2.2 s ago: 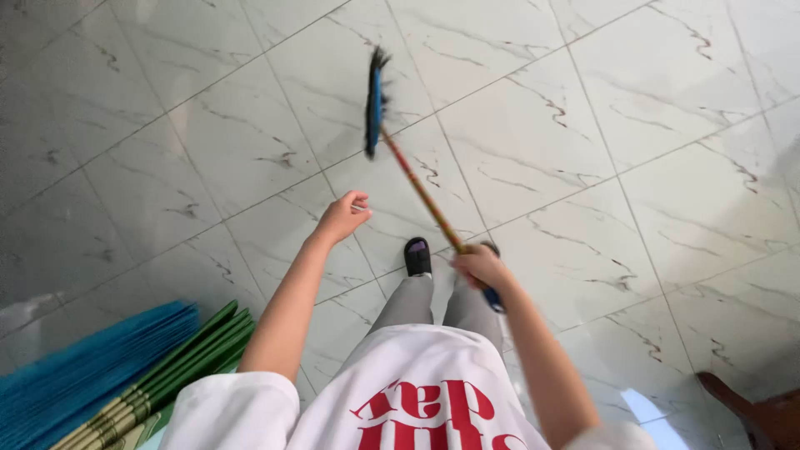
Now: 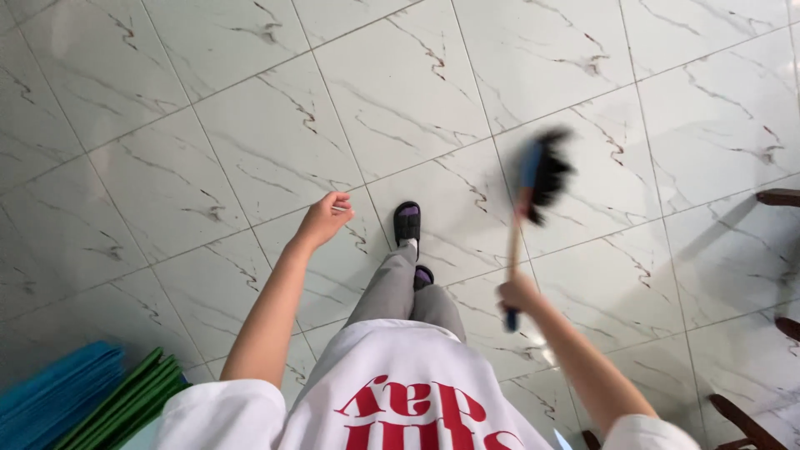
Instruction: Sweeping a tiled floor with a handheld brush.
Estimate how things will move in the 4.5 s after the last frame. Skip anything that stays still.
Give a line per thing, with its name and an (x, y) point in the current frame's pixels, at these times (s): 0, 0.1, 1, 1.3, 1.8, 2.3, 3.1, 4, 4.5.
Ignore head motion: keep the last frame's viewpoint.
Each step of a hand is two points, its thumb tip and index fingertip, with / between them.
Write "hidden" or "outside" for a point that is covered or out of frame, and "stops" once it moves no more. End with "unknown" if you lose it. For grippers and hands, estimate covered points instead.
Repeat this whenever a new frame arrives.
blue broom with black bristles: (522, 219) (475, 210) (653, 115) (641, 143) (396, 93) (663, 19) (415, 4) outside outside
left hand: (353, 212)/(347, 197) (353, 206)/(348, 191) (437, 148)/(426, 134) (467, 155)/(455, 144) (427, 183)/(412, 177) (456, 110)/(443, 100) outside outside outside
right hand: (499, 287)/(505, 293) (464, 290)/(469, 289) (677, 239)/(684, 244) (631, 196)/(639, 204) (490, 156)/(489, 154) (710, 137)/(723, 129) (501, 83)/(505, 87) outside outside

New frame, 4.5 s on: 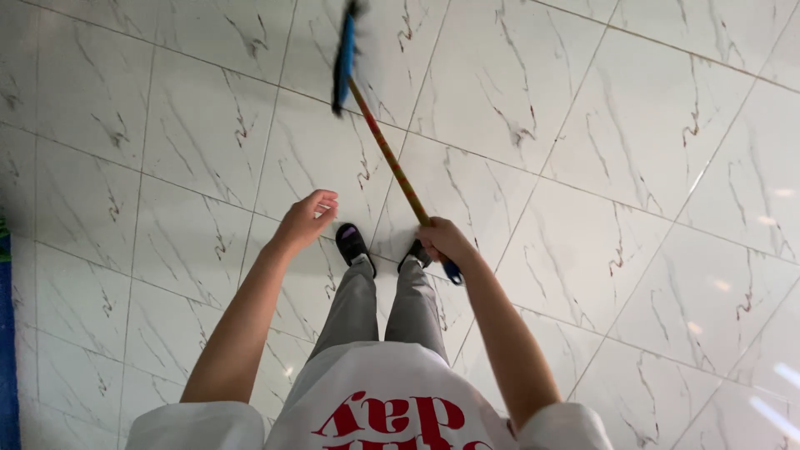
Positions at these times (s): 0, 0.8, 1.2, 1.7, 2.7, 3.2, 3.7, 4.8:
blue broom with black bristles: (379, 138) (583, 221) (408, 136) (557, 192) (509, 89) (782, 190) (552, 84) (739, 107)
left hand: (336, 210)/(336, 197) (395, 198)/(394, 187) (374, 203)/(374, 192) (365, 188)/(365, 178) (428, 98)/(433, 88) (526, 97)/(525, 89) (556, 90)/(550, 84) (584, 75)/(577, 68)
right hand: (420, 233)/(425, 234) (539, 268)/(541, 275) (433, 226)/(438, 229) (550, 303)/(557, 308) (517, 224)/(517, 229) (717, 254)/(720, 270) (548, 178)/(544, 178) (674, 184)/(689, 175)

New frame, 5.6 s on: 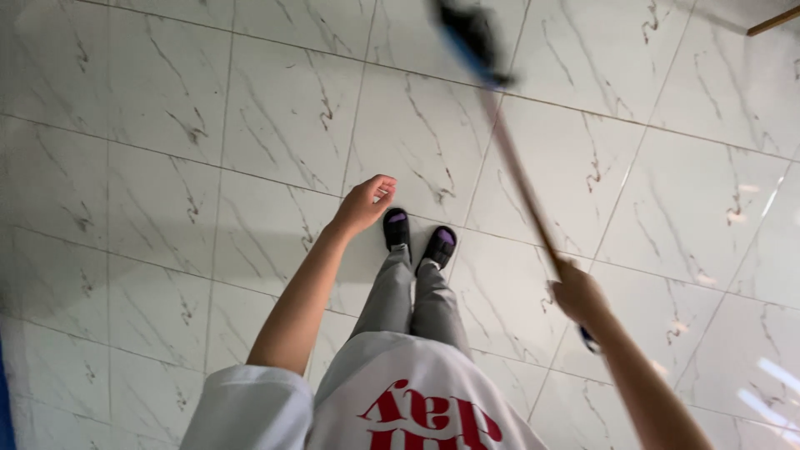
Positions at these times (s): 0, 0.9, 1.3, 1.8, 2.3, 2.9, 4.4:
blue broom with black bristles: (514, 162) (361, 126) (630, 110) (741, 82) (469, 49) (733, 28) outside
left hand: (393, 192)/(392, 184) (330, 161)/(332, 151) (411, 123)/(411, 115) (512, 59)/(514, 51) (519, 40)/(520, 32) outside outside
right hand: (546, 278)/(554, 260) (409, 226)/(416, 231) (615, 237)/(624, 240) (696, 148)/(703, 156) (498, 138)/(500, 135) (722, 137)/(733, 144) outside

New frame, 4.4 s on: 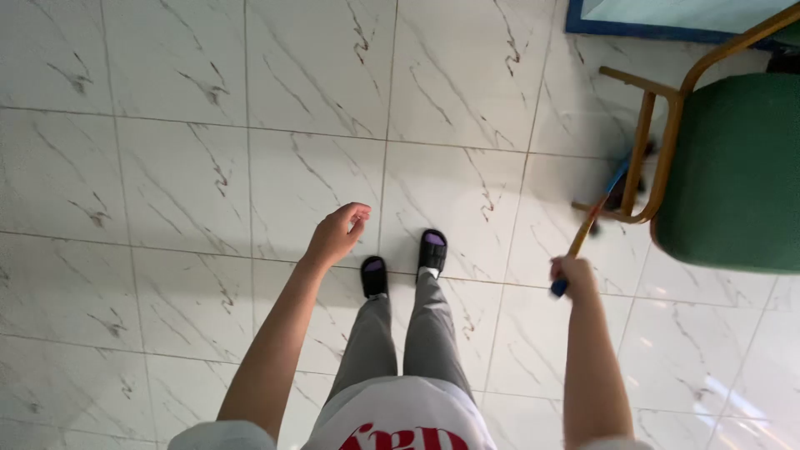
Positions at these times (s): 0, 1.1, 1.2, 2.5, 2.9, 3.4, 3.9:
blue broom with black bristles: (595, 212) (385, 185) (438, 184) (352, 161) (536, 119) (336, 118) (346, 53)
left hand: (363, 220)/(366, 211) (337, 231)/(336, 222) (326, 239)/(326, 229) (251, 251)/(252, 242) (276, 190)/(278, 179) (285, 155)/(285, 144) (269, 114)/(270, 105)
right hand: (551, 259)/(547, 264) (464, 287)/(466, 265) (509, 291)/(517, 274) (431, 249)/(442, 249) (543, 185)/(551, 196) (374, 185)/(385, 192) (453, 131)/(458, 130)

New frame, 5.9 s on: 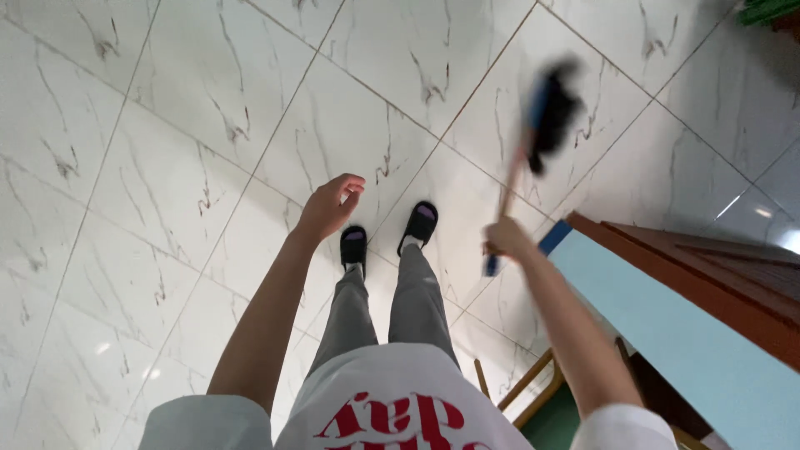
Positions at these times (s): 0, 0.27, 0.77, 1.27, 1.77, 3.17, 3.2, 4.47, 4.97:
blue broom with black bristles: (519, 162) (398, 145) (513, 142) (432, 163) (391, 37) outside outside outside (473, 25)
left hand: (357, 193)/(361, 182) (345, 191)/(348, 180) (352, 174)/(357, 163) (337, 117)/(341, 107) (297, 71)/(302, 61) (437, 2)/outside (434, 2)/outside outside outside
right hand: (485, 242)/(491, 244) (412, 233)/(413, 229) (534, 256)/(540, 260) (421, 239)/(425, 245) (440, 158)/(448, 163) (566, 72)/(578, 61) (558, 77)/(568, 66) (642, 96)/(649, 98) (512, 120)/(515, 107)

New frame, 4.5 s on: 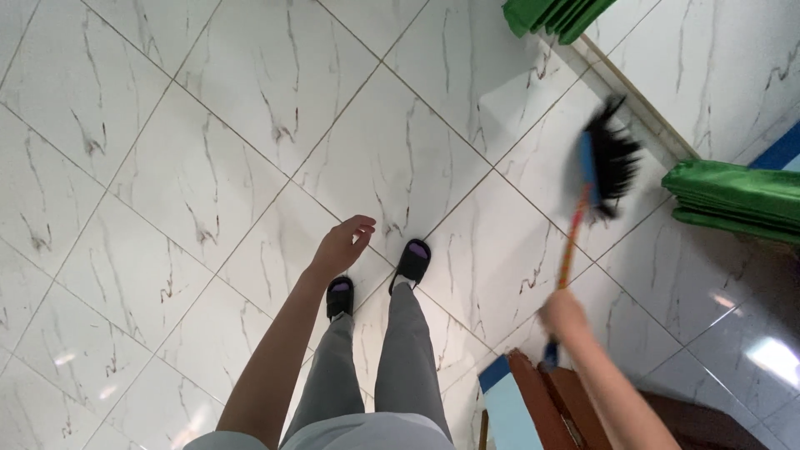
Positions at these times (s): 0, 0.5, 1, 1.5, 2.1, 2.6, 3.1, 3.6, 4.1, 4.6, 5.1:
blue broom with black bristles: (578, 222) (403, 237) (409, 236) (335, 222) (406, 205) (591, 211) (522, 125) (347, 96) (367, 154) (419, 211) (245, 164)
left hand: (367, 232)/(371, 221) (348, 233)/(351, 223) (337, 238)/(340, 226) (306, 240)/(308, 228) (292, 232)/(294, 219) (306, 216)/(308, 204) (324, 203)/(325, 189) (300, 214)/(301, 201) (288, 232)/(290, 222) (268, 240)/(271, 230) (226, 259)/(228, 248)
right hand: (550, 311)/(557, 311) (424, 335)/(429, 320) (443, 304)/(451, 301) (387, 288)/(388, 279) (445, 286)/(453, 270) (578, 297)/(596, 299) (512, 189)/(519, 192) (379, 172)/(384, 169) (431, 243)/(421, 197) (429, 305)/(426, 284) (293, 226)/(291, 194)

